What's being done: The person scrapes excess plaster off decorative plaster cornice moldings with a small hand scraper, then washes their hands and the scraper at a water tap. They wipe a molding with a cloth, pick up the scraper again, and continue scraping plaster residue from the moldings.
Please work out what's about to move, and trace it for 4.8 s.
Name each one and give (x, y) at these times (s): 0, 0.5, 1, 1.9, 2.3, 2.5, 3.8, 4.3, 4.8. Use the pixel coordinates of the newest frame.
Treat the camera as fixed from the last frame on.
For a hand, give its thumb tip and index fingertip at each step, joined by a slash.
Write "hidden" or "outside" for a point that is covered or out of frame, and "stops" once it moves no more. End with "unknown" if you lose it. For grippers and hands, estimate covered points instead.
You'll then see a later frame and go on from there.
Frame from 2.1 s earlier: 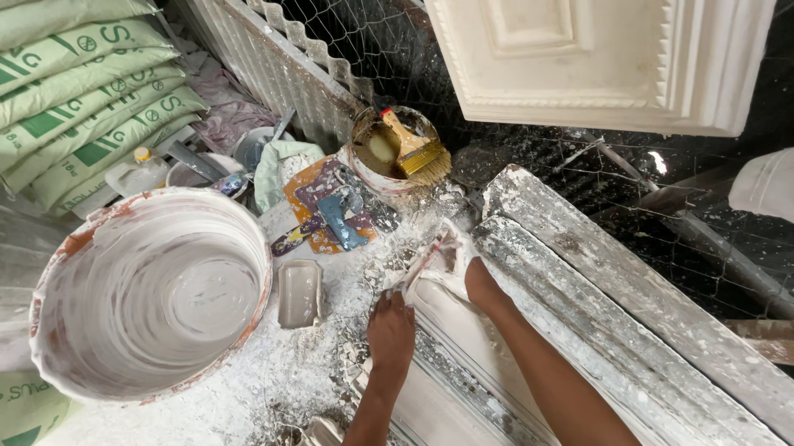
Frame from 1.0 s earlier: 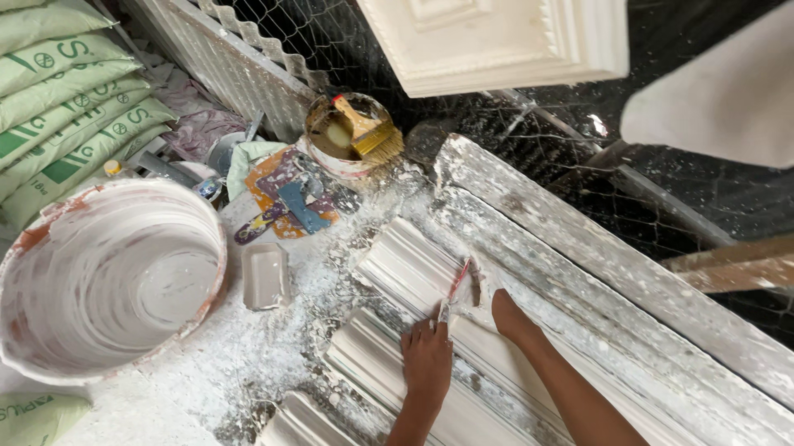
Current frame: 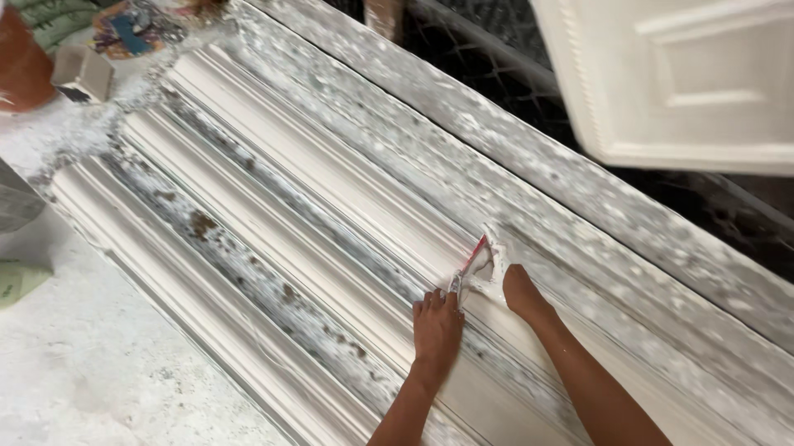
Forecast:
red plastic scraper: (471, 259) (609, 350) outside outside outside outside outside outside outside
left hand: (459, 311)/(454, 290) (596, 406)/(594, 397) outside outside outside outside outside outside outside
right hand: (468, 284)/(489, 224) (604, 372)/(626, 312) outside/(787, 434) outside outside outside outside outside outside

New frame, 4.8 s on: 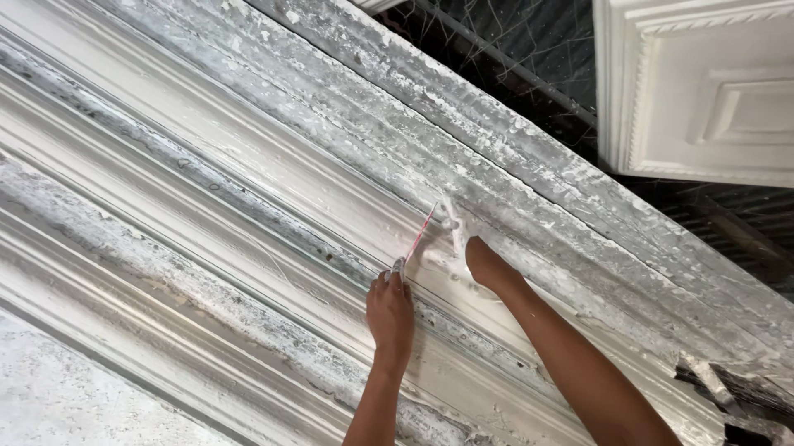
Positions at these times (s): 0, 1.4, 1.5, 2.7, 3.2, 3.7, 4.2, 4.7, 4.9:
red plastic scraper: (418, 237) (462, 268) (471, 272) (649, 384) (683, 426) (632, 371) (636, 376) (642, 380) (633, 370)
left hand: (403, 284)/(396, 262) (458, 325)/(451, 317) (466, 329)/(459, 321) (632, 434)/(630, 417) outside (640, 428)/(627, 412) (625, 415)/(617, 414) (631, 425)/(623, 414) (621, 413)/(614, 401)
right hand: (425, 251)/(444, 193) (491, 268)/(486, 235) (496, 270)/(493, 239) (655, 387)/(664, 353) (670, 401)/(652, 400) (679, 352)/(674, 362) (633, 365)/(631, 331) (648, 348)/(634, 351) (637, 336)/(618, 337)

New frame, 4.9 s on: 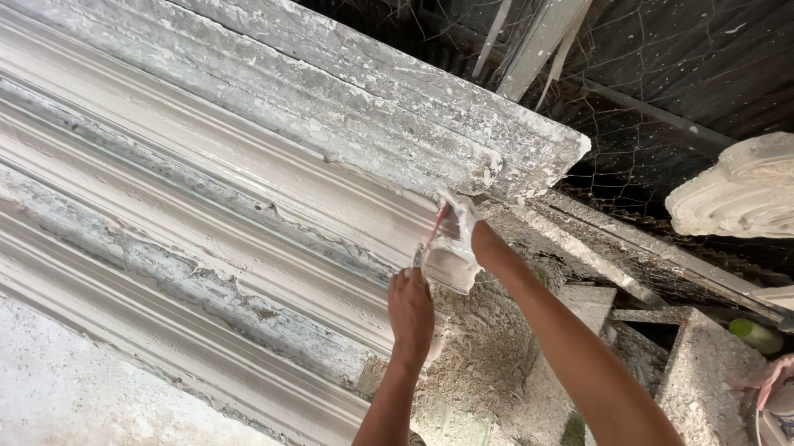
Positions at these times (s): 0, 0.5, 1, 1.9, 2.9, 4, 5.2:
red plastic scraper: (435, 230) (469, 254) (521, 306) (533, 292) (565, 392) (502, 401) outside
left hand: (424, 275)/(418, 265) (457, 301)/(452, 290) (502, 330)/(504, 324) (495, 350)/(492, 310) (573, 445)/(564, 426) (496, 437)/(495, 428) outside
right hand: (446, 200)/(442, 210) (468, 260)/(483, 213) (528, 282)/(510, 283) (616, 304)/(578, 267) (556, 337)/(527, 334) (525, 417)/(527, 408) outside/(484, 413)

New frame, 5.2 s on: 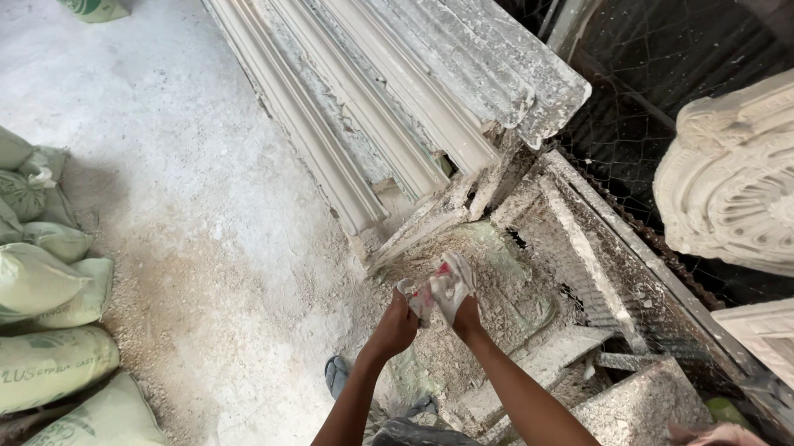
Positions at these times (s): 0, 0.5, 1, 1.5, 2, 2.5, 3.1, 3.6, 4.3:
red plastic scraper: (431, 289) (432, 289) (409, 308) (412, 328) outside outside outside outside outside
left hand: (414, 305)/(405, 282) (415, 313)/(409, 290) (393, 335)/(395, 315) (406, 366)/(401, 346) outside outside outside outside outside
right hand: (426, 273)/(448, 243) (463, 277)/(462, 283) (515, 253)/(495, 284) (530, 293)/(518, 303) outside outside outside outside outside

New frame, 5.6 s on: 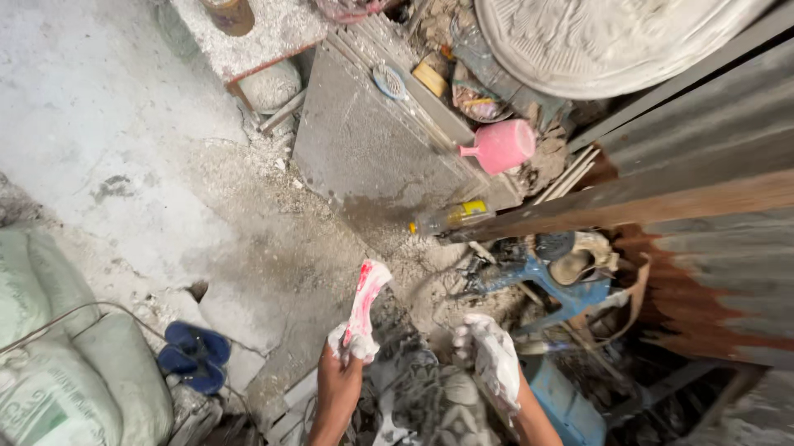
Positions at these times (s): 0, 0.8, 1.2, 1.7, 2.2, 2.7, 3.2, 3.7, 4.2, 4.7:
red plastic scraper: (365, 304) (365, 283) (356, 296) stops
left hand: (358, 333)/(355, 319) (369, 289)/(366, 285) (393, 290)/(386, 286) (443, 252)/(448, 257) (443, 260)/(446, 259) (450, 264)/(443, 253) (450, 242)/(447, 237) (446, 279)/(442, 267) (455, 261)/(456, 256) (448, 255)/(453, 252)
right hand: (480, 322)/(467, 318) (410, 249)/(411, 242) (432, 253)/(429, 251) (446, 256)/(438, 248) (435, 256)/(432, 253) (441, 251)/(437, 248) (431, 265)/(434, 259) (431, 238)/(422, 251) (440, 241)/(429, 246) (436, 265)/(440, 241)

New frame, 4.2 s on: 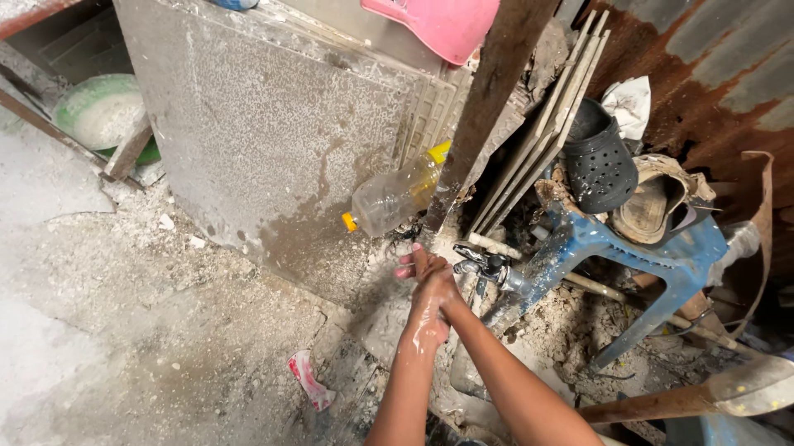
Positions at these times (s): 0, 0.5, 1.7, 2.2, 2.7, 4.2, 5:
red plastic scraper: (310, 380) (310, 380) (310, 380) (310, 380) (310, 380) (393, 295) (428, 296)
left hand: (443, 264)/(445, 261) (427, 256)/(437, 254) (430, 256)/(438, 247) (444, 274)/(446, 268) (418, 313)/(401, 304) (403, 299)/(391, 281) (419, 282)/(429, 282)
right hand: (408, 241)/(398, 259) (417, 282)/(410, 244) (434, 253)/(417, 271) (416, 273)/(395, 276) (378, 238)/(372, 244) (414, 362)/(406, 373) (428, 291)/(412, 293)

